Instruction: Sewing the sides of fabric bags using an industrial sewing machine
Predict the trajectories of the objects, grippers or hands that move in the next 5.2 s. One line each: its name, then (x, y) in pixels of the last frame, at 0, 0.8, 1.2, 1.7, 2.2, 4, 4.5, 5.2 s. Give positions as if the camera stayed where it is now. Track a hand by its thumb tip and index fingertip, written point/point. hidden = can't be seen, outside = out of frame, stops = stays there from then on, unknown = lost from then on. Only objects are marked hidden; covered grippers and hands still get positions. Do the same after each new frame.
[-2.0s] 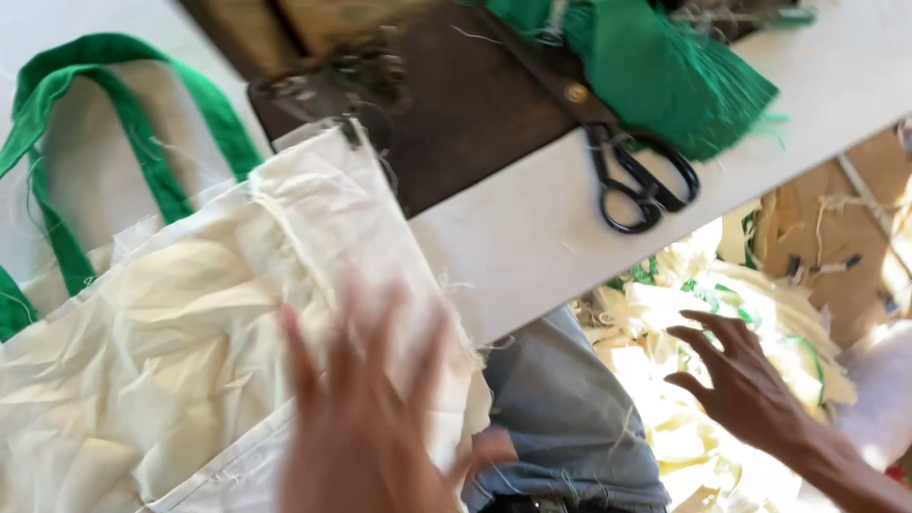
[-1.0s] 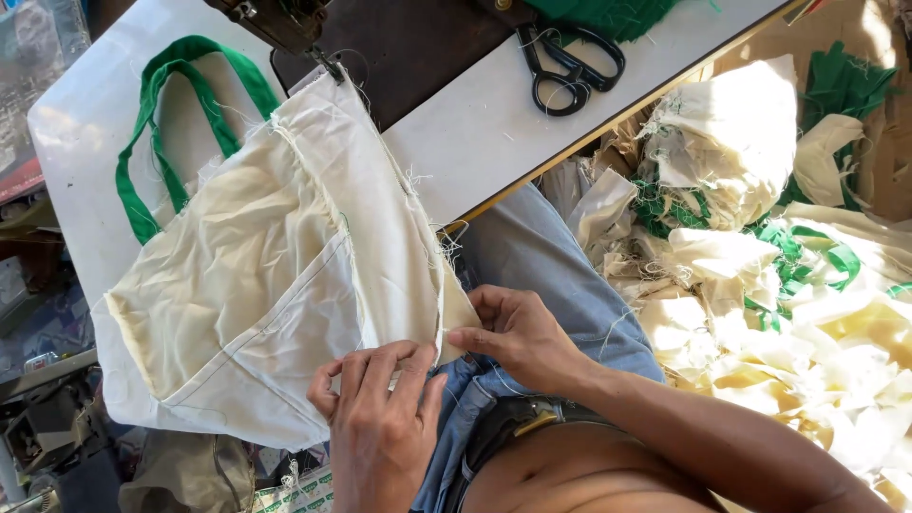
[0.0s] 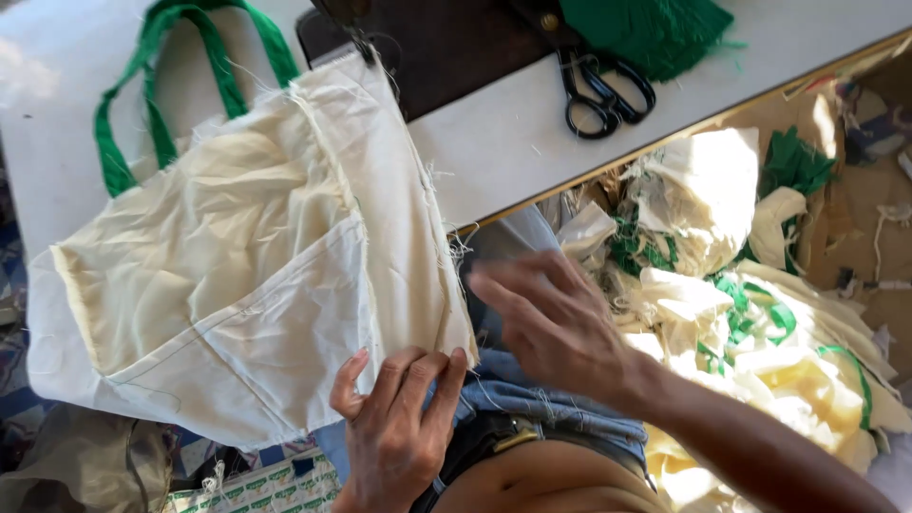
cream fabric bag with green handles: (264, 256) (230, 265) (234, 254) (232, 250) (244, 272) (194, 121) (191, 99) (195, 91)
left hand: (452, 359)/(464, 358) (423, 377)/(414, 354) (326, 320)/(331, 327) (359, 352)/(358, 363) (430, 387)/(454, 366) (398, 193)/(407, 154) (364, 130)/(373, 78) (389, 166)/(385, 113)
right hand: (490, 309)/(456, 297) (461, 346)/(454, 346) (462, 351)/(450, 347) (459, 346)/(449, 348) (469, 339)/(476, 351) unknown

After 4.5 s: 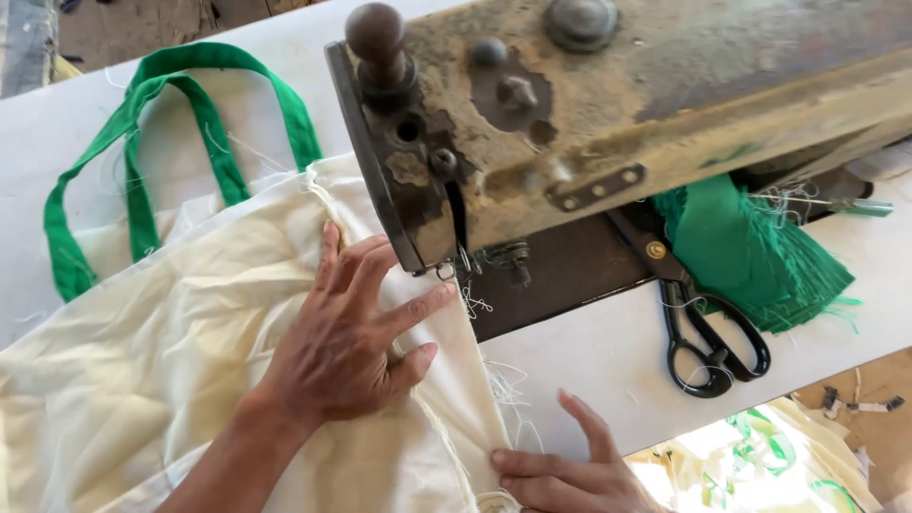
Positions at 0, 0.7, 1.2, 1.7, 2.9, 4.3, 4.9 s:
cream fabric bag with green handles: (242, 392) (254, 403) (237, 344) (219, 339) (200, 269) (207, 285) (206, 277)
left hand: (431, 348)/(449, 289) (475, 433)/(467, 346) (449, 370)/(451, 295) (466, 410)/(461, 352) (428, 352)/(440, 286) (460, 364)/(455, 363) (455, 373)/(456, 333)
right hand: (514, 489)/(516, 499) outside (505, 450)/(512, 459) (489, 431)/(488, 425) (467, 342)/(479, 340) (491, 419)/(478, 352) (483, 419)/(485, 355)

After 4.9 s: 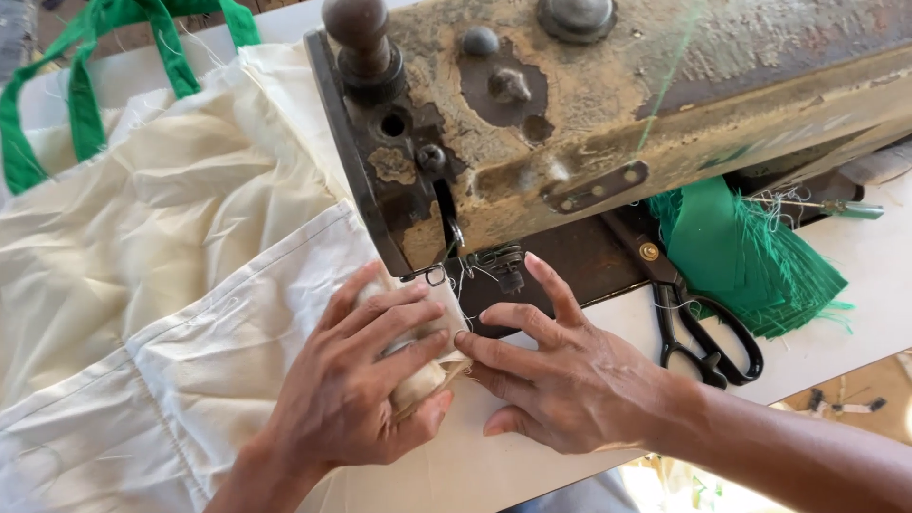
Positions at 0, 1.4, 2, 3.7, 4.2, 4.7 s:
cream fabric bag with green handles: (185, 285) (176, 233) (168, 227) (162, 205) (141, 209) (192, 322)
left hand: (450, 384)/(450, 341) (439, 309)/(431, 314) (424, 340)/(441, 308) (410, 285)/(402, 299) (410, 291)/(411, 295) (269, 380)/(120, 339)
right hand: (479, 431)/(480, 363) (496, 417)/(444, 317) (489, 412)/(448, 314) (695, 396)/(694, 313) unknown

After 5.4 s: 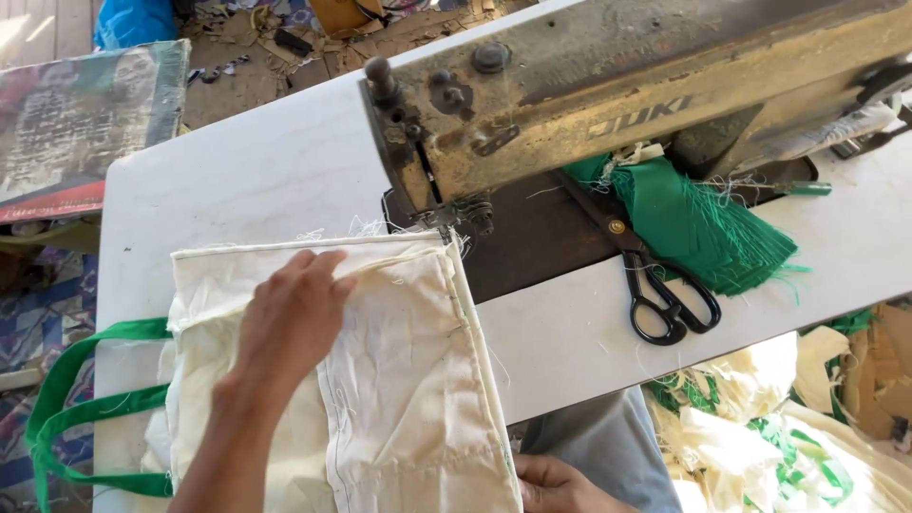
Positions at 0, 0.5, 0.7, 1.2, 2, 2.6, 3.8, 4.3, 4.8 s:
cream fabric bag with green handles: (328, 392) (300, 366) (319, 368) (308, 385) (321, 388) (347, 398) (375, 401) (372, 391) (377, 393)
left hand: (345, 276)/(343, 261) (316, 213)/(306, 219) (402, 224)/(376, 209) (351, 232)/(407, 217) (381, 249)/(379, 261) (410, 238)/(402, 233) (430, 244)/(432, 237) (423, 246)/(440, 241) (414, 245)/(436, 249)
right hand: (508, 484)/(471, 468) outside outside/(367, 482) outside outside outside (509, 505)/(516, 506) (497, 479)/(494, 476) (550, 482)/(548, 477)

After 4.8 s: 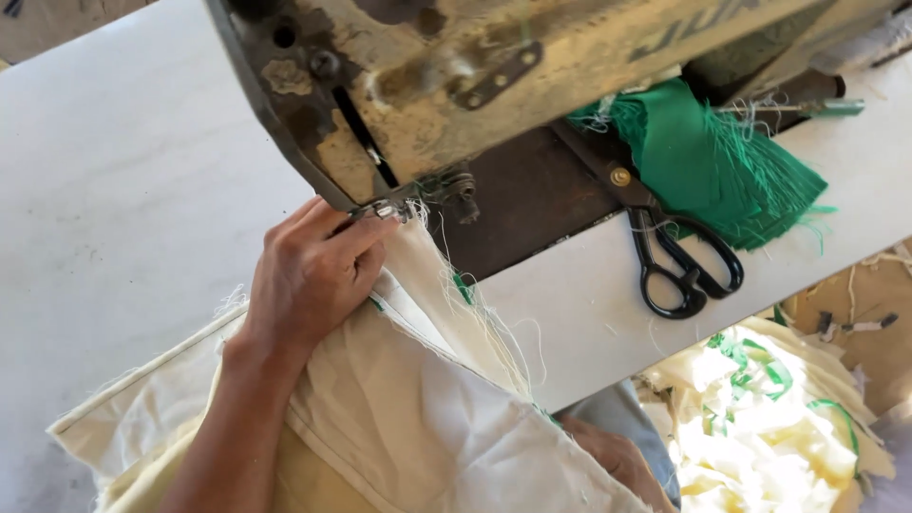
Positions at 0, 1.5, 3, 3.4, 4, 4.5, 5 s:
cream fabric bag with green handles: (342, 420) (338, 409) (363, 412) (418, 390) (401, 421) (414, 434) (412, 437)
left hand: (363, 226)/(393, 229) (437, 360)/(404, 397) outside/(501, 419) outside/(518, 459) outside outside outside
right hand: (554, 471)/(550, 466) (486, 319)/(489, 228) outside (578, 476)/(559, 441) outside/(573, 492) outside outside

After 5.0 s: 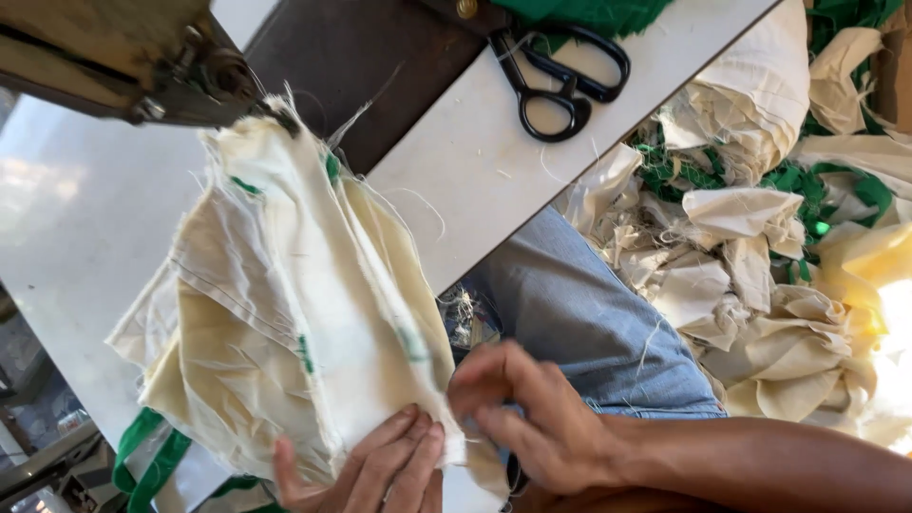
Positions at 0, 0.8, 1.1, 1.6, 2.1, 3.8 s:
cream fabric bag with green handles: (292, 313) (282, 330) (290, 320) (293, 315) (272, 332) (197, 292)
left hand: (414, 446)/(444, 428) (400, 430)/(432, 434) (444, 440)/(456, 428) (447, 437)/(459, 429) (444, 409)/(485, 401) (321, 247)/(309, 172)
right hand: (471, 397)/(465, 374) (467, 351)/(482, 360) (478, 383)/(474, 343) (492, 377)/(510, 389) (507, 395)/(487, 362) unknown

